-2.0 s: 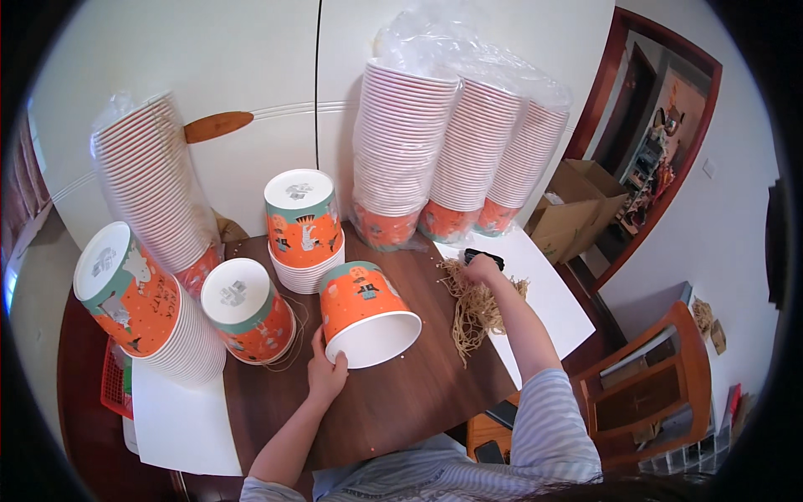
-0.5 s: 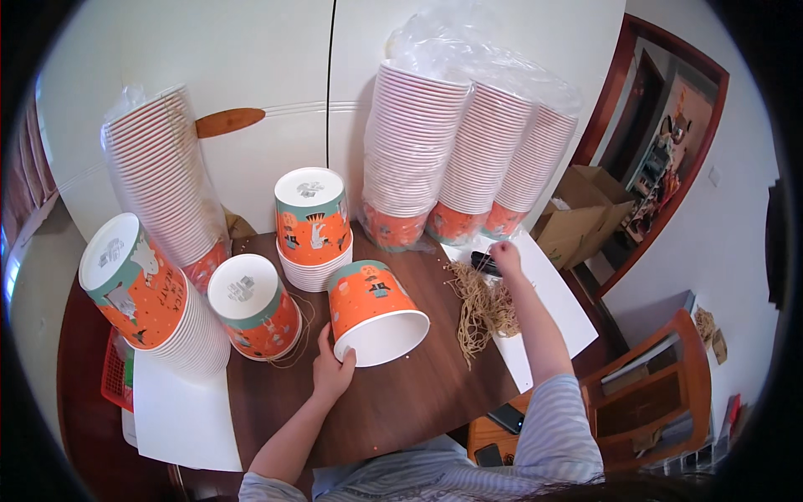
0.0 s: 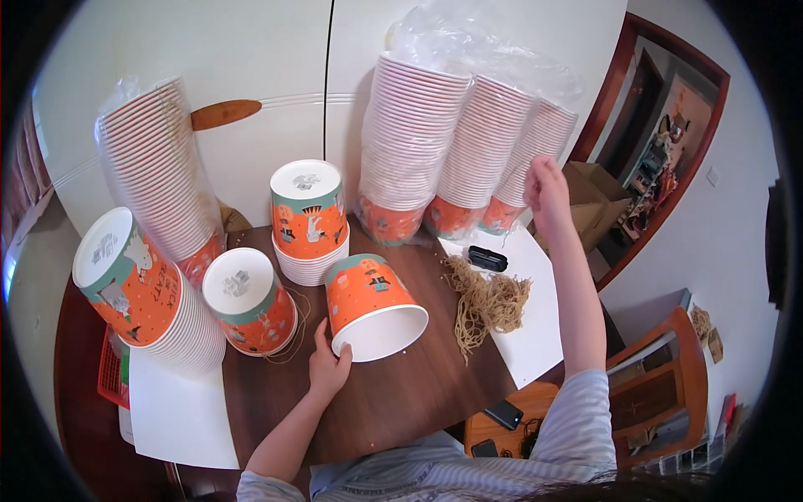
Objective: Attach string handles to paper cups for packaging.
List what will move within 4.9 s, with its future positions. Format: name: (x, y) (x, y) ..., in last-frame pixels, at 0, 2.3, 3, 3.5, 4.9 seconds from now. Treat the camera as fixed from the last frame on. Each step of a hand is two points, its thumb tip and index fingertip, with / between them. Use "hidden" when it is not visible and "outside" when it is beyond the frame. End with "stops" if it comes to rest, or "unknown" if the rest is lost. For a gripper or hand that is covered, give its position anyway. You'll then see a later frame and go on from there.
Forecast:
piece of twine: (512, 216) (361, 360) (364, 361) (362, 362) (427, 365)
left hand: (346, 347)/(324, 321) (352, 354)/(360, 372) (359, 362)/(366, 370) (361, 366)/(362, 369) (320, 341)/(324, 333)
right hand: (532, 165)/(530, 170) (372, 365)/(367, 360) (372, 361)/(368, 355) (371, 364)/(368, 359) (338, 344)/(342, 337)

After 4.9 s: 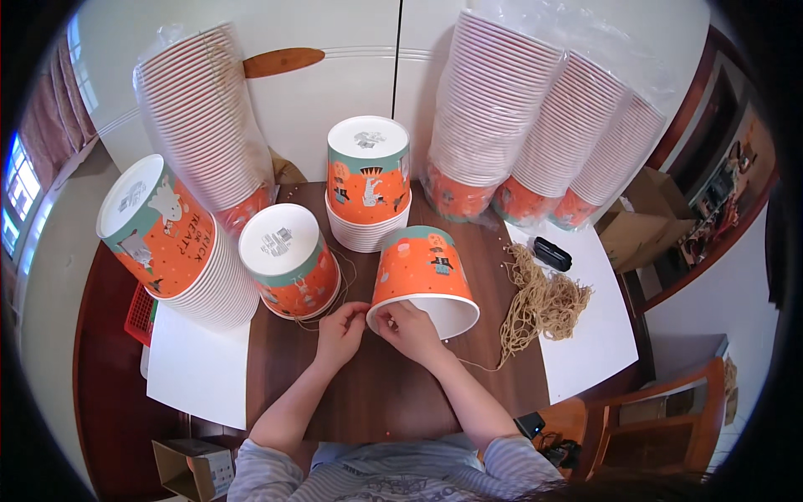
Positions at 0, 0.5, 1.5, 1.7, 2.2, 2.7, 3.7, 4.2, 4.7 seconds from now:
orange Halloween paper cup: (423, 284) (424, 284) (426, 284) (427, 285) (429, 287) (431, 291) (436, 296) (439, 295) (420, 264)
piece of twine: (467, 361) (467, 363) (466, 363) (469, 363) (472, 364) (473, 365) (477, 367) (478, 367) (485, 352)
left hand: (360, 314)/(366, 306) (362, 316)/(367, 308) (366, 318)/(370, 307) (369, 320)/(372, 310) (368, 324)/(371, 313) (372, 324)/(373, 314) (377, 328)/(381, 313) (379, 329)/(380, 322) (371, 310)/(373, 306)
right hand: (379, 322)/(384, 314) (381, 320)/(384, 312) (381, 320)/(384, 312) (384, 319)/(385, 312) (385, 323)/(385, 316) (387, 323)/(385, 316) (391, 327)/(392, 320) (388, 338)/(391, 321) (404, 321)/(407, 315)

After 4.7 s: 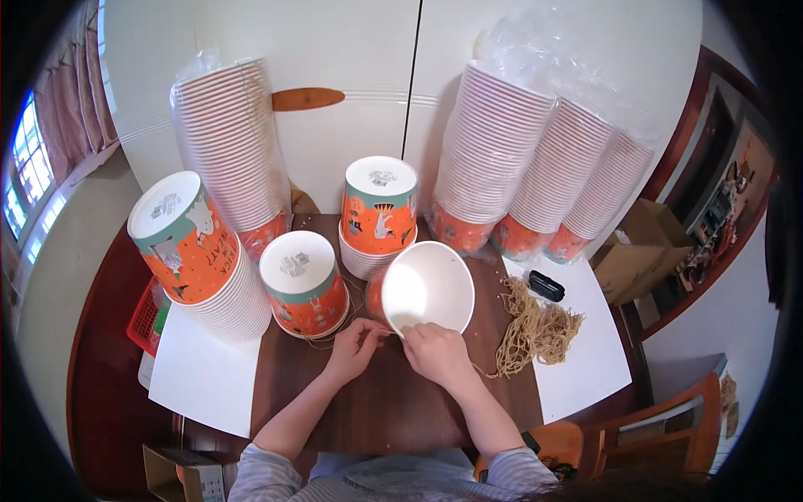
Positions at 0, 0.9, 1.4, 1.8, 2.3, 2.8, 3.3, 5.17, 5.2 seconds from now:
orange Halloween paper cup: (423, 291) (439, 303) stops
piece of twine: (481, 371) (443, 359) (440, 364) (416, 327) (415, 328) (414, 338) (406, 337) (412, 329) (412, 329)
left hand: (377, 332)/(379, 328) (390, 303)/(393, 296) (412, 329)/(414, 321) (410, 326)/(407, 322) (401, 321)/(398, 317) (403, 329)/(400, 318) (400, 324)/(393, 314) (402, 330)/(403, 320) (404, 329)/(403, 320)
right hand: (407, 341)/(410, 336) (432, 326)/(428, 318) (434, 323)/(425, 320) (425, 326)/(422, 320) (430, 345)/(431, 339) (415, 330)/(413, 319) stops

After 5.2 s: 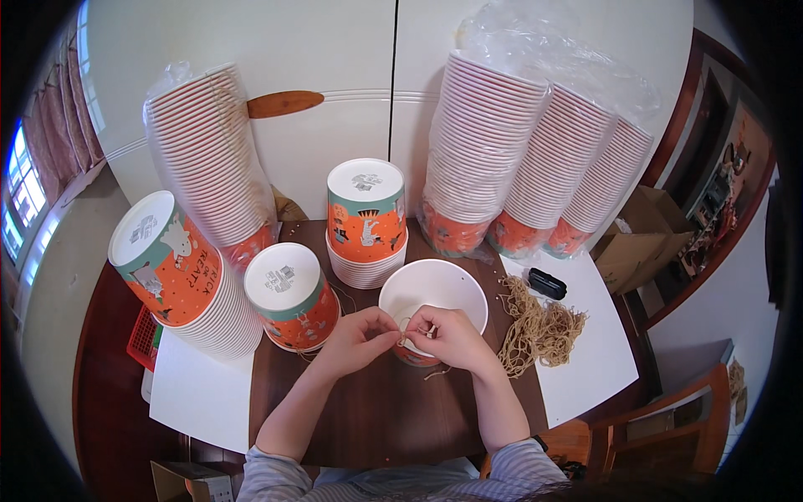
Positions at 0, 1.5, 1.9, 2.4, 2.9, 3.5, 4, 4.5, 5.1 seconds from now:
left hand: (396, 341)/(395, 331) (392, 333)/(392, 321) (398, 340)/(396, 331) (396, 329)/(394, 325) (387, 322)/(387, 314) (398, 328)/(397, 325) (393, 320)/(392, 320) stops

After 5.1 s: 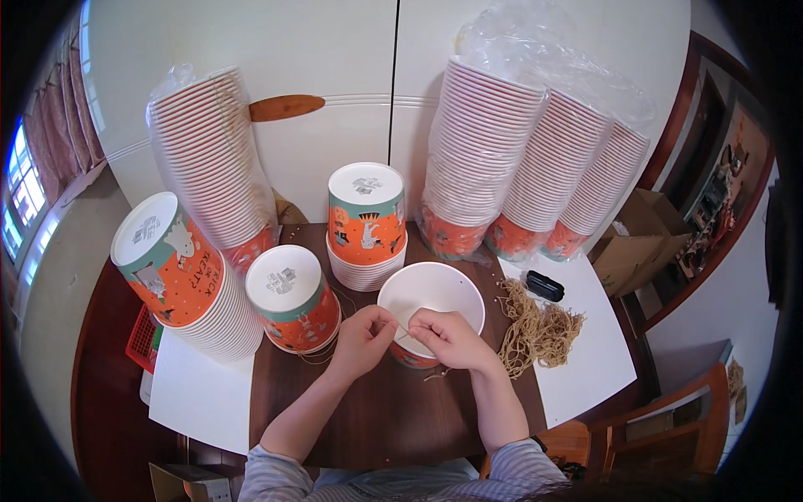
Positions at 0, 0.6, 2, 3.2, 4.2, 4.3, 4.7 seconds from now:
orange Halloween paper cup: (430, 314) (430, 314) (430, 314) (426, 315) (442, 319) stops
piece of twine: (404, 331) (405, 335) (405, 346) (381, 366) (390, 354) (391, 352) (396, 352)
left hand: (394, 324)/(391, 323) (393, 331)/(392, 327) (388, 334)/(387, 328) (378, 333)/(378, 327) (394, 330)/(394, 333) stops
right hand: (412, 330)/(414, 331) (409, 335)/(412, 339) (417, 344)/(416, 347) (388, 418)/(389, 417) (395, 395)/(398, 396) stops

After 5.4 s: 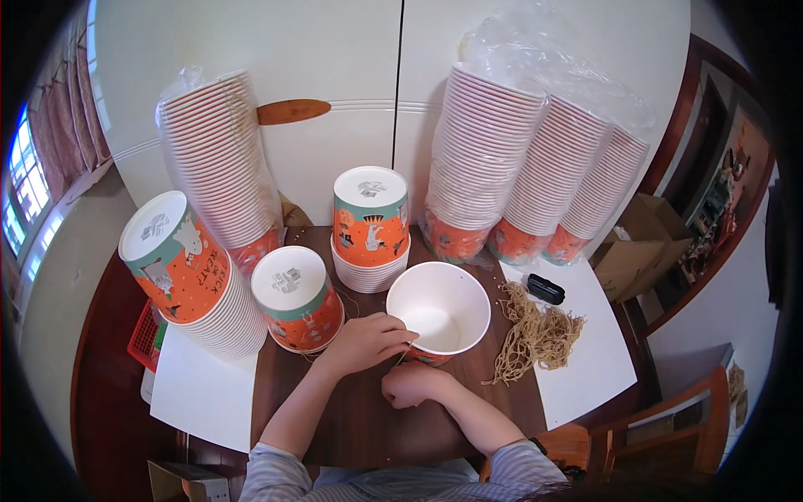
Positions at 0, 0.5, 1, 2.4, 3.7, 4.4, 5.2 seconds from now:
orange Halloween paper cup: (438, 312) (435, 309) (436, 309) (415, 297) (418, 300) (420, 298) (420, 327)
piece of twine: (401, 359) (403, 357) (400, 365) (415, 386) (423, 392) (443, 372) (460, 366)
left hand: (405, 348)/(413, 335) (397, 342)/(415, 329) (403, 341)/(410, 328) (410, 342)/(407, 336) (421, 342)/(416, 334) (411, 341)/(412, 322) (441, 369)/(449, 357)
right hand: (398, 397)/(402, 403) (397, 405)/(397, 407) (398, 404)/(401, 397) (421, 339)/(418, 339) (430, 350)/(428, 346) (448, 407)/(446, 403) (516, 284)/(502, 290)

